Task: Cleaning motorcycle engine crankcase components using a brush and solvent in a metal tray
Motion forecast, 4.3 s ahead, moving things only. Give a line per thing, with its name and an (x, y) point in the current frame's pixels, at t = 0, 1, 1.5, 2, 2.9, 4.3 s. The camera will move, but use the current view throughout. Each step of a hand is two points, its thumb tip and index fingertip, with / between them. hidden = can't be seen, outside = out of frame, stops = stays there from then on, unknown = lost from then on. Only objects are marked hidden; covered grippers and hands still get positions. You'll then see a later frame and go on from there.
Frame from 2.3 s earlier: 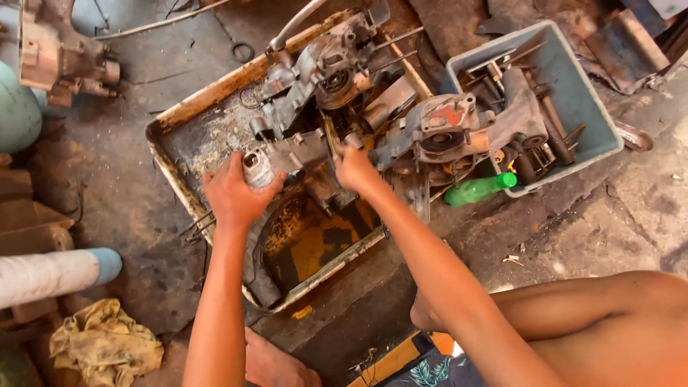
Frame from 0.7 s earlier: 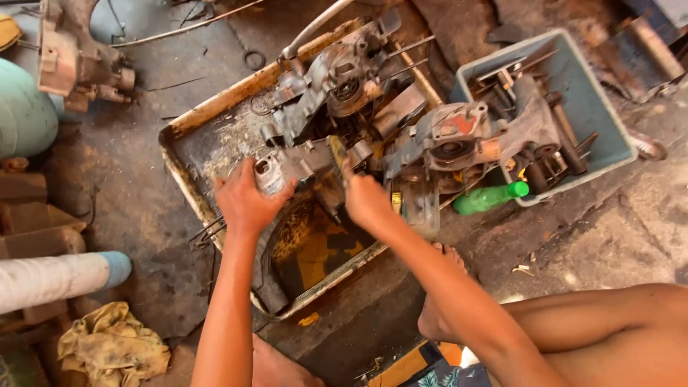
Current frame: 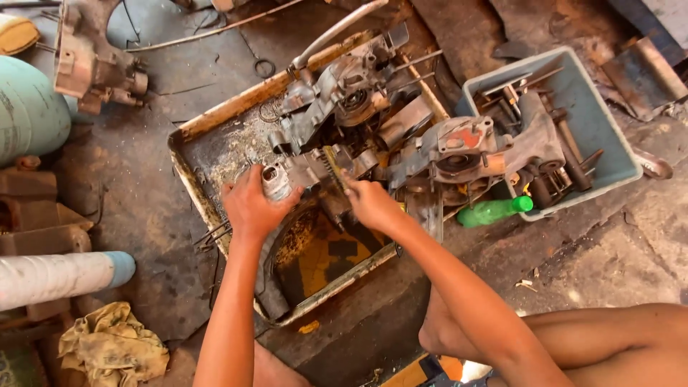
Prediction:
yellow-handled wire brush: (338, 174) (351, 160) (351, 163) (353, 169) (317, 160) (320, 162)
left hand: (306, 187)/(266, 173) (309, 185)/(268, 173) (306, 184)/(266, 170) (302, 183)/(264, 171) (294, 179)/(264, 171) (292, 176)/(261, 170)
right hand: (349, 194)/(345, 186) (364, 180)/(360, 175) (361, 188)/(358, 184) (366, 198)/(360, 190) (336, 183)/(325, 162) (336, 189)/(327, 168)

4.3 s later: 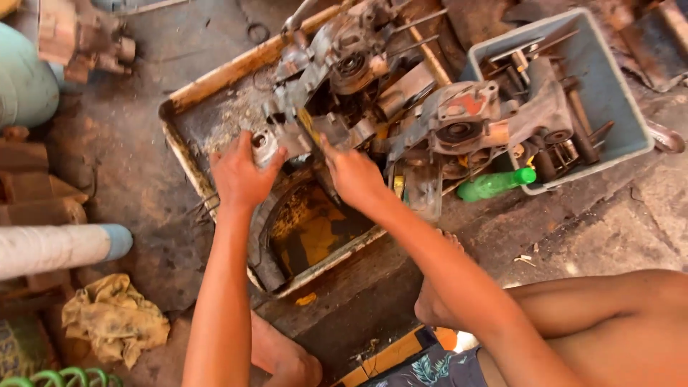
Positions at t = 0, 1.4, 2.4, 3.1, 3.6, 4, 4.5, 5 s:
yellow-handled wire brush: (314, 134) (362, 145) (373, 129) (349, 175) (348, 169) (325, 175) (337, 187) (336, 176)
grey crankcase half with long studs and a curved arm: (300, 153) (315, 163) (315, 154) (311, 150) (306, 155) stops
left hand: (285, 149)/(254, 143) (289, 151)/(263, 156) (290, 144)/(265, 148) stops
right hand: (330, 163)/(321, 142) (391, 147)/(388, 136) (393, 126)/(394, 130) (370, 172)/(376, 162) (371, 165)/(376, 162) (346, 174)/(346, 177) (364, 180)/(369, 185) (360, 179)/(368, 180)

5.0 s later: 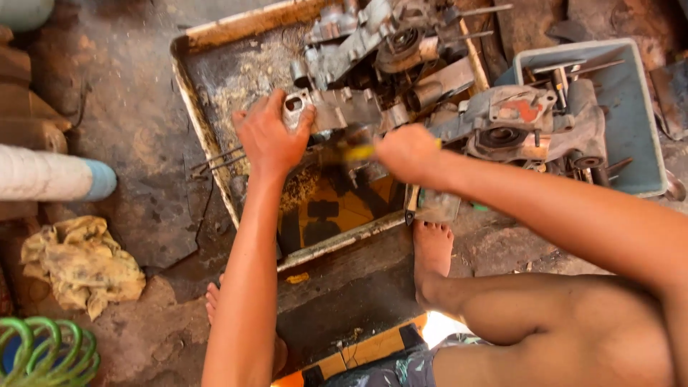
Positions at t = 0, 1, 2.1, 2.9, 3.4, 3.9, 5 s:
yellow-handled wire brush: (359, 153) (365, 191) (363, 196) (362, 190) (376, 195) (366, 186) (372, 193)
grey crankcase half with long studs and a curved arm: (339, 120) (342, 120) (342, 120) (345, 117) (344, 115) (345, 106) (344, 109)
left hand: (312, 98)/(290, 106) (310, 99)/(291, 102) (309, 100)/(291, 102) (318, 98)/(292, 99) (316, 95)/(291, 104) (314, 93)/(285, 78) (313, 94)/(282, 78)
right hand: (384, 161)/(393, 163) (403, 201)/(380, 189) (375, 213)/(378, 200) (375, 205)/(382, 214) (387, 212)/(395, 210) (375, 199)/(382, 198) (380, 206)/(388, 205)

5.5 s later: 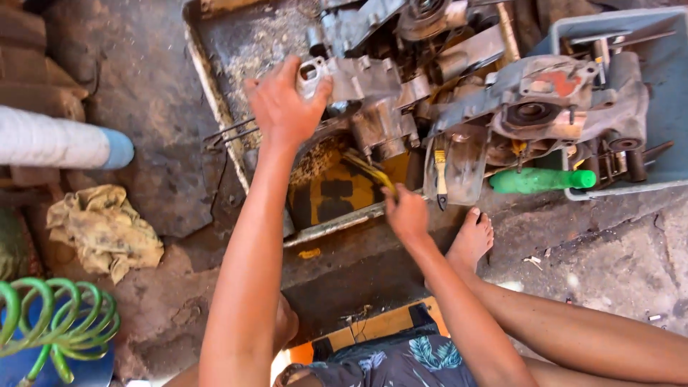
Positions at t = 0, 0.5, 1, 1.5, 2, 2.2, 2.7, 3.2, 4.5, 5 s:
yellow-handled wire brush: (375, 173) (379, 175) (373, 182) (347, 163) (374, 197) (362, 199) (352, 173) (359, 179) (330, 179) (320, 183)
left hand: (329, 74)/(303, 70) (324, 74)/(294, 65) (319, 77)/(293, 77) (319, 73)/(287, 57) (319, 73)/(294, 70) (319, 73)/(292, 77) (320, 74)/(294, 80) (322, 73)/(296, 74) (316, 74)/(296, 77) (314, 75)/(295, 77)
right hand: (388, 192)/(396, 188) (388, 191)/(395, 194) (384, 200)/(389, 200) (351, 184)/(347, 197) (368, 210)/(358, 214) (359, 221)/(348, 224) (357, 195)/(360, 181) (360, 199)/(361, 191) (339, 194)/(340, 183) (334, 197)/(330, 197)

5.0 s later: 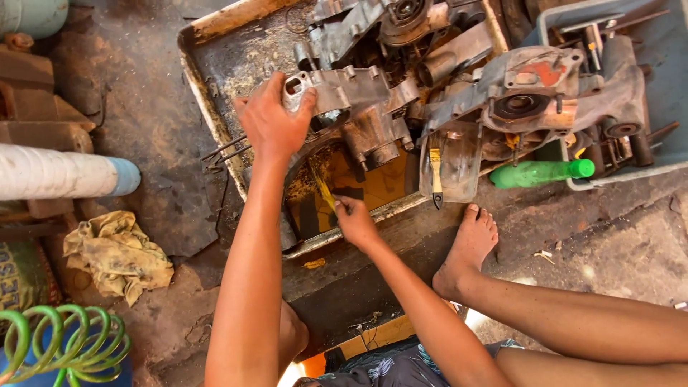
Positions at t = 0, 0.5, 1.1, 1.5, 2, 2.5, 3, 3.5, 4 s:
yellow-handled wire brush: (325, 190) (311, 181) (300, 191) (311, 180) (313, 183) (304, 195) (311, 177) (333, 164) (310, 156)
right hand: (338, 203)/(335, 203) (311, 186)/(300, 191) (306, 191)/(290, 194) (309, 191)/(313, 193) (311, 194)/(318, 198) (309, 211)/(313, 210) (331, 200)/(314, 181) (363, 181)/(341, 166) (328, 178)/(323, 174)

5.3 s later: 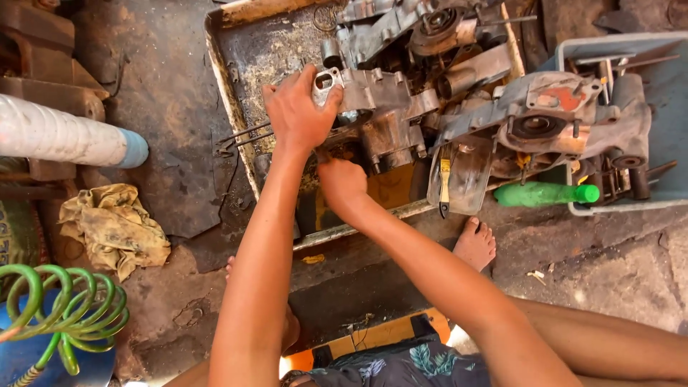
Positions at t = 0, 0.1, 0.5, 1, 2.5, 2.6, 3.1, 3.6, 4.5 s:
yellow-handled wire brush: (324, 157) (332, 165) (323, 167) (321, 161) (332, 167) (324, 155) (316, 159) (293, 200) (305, 203)
left hand: (339, 84)/(315, 70) (339, 83)/(314, 69) (339, 81)/(317, 77) (340, 80)/(316, 67) (272, 96)/(272, 141) (277, 99)/(273, 141) (295, 100)/(270, 143) (289, 98)/(269, 141) (294, 99)/(275, 141)
right hand: (331, 175)/(326, 145) (350, 191)/(339, 156) (337, 195)/(334, 174) (326, 166)/(317, 179) (345, 184)/(340, 199) (336, 164)/(333, 180) (323, 165)/(317, 184) (309, 209)/(311, 227) (321, 212)/(320, 234)

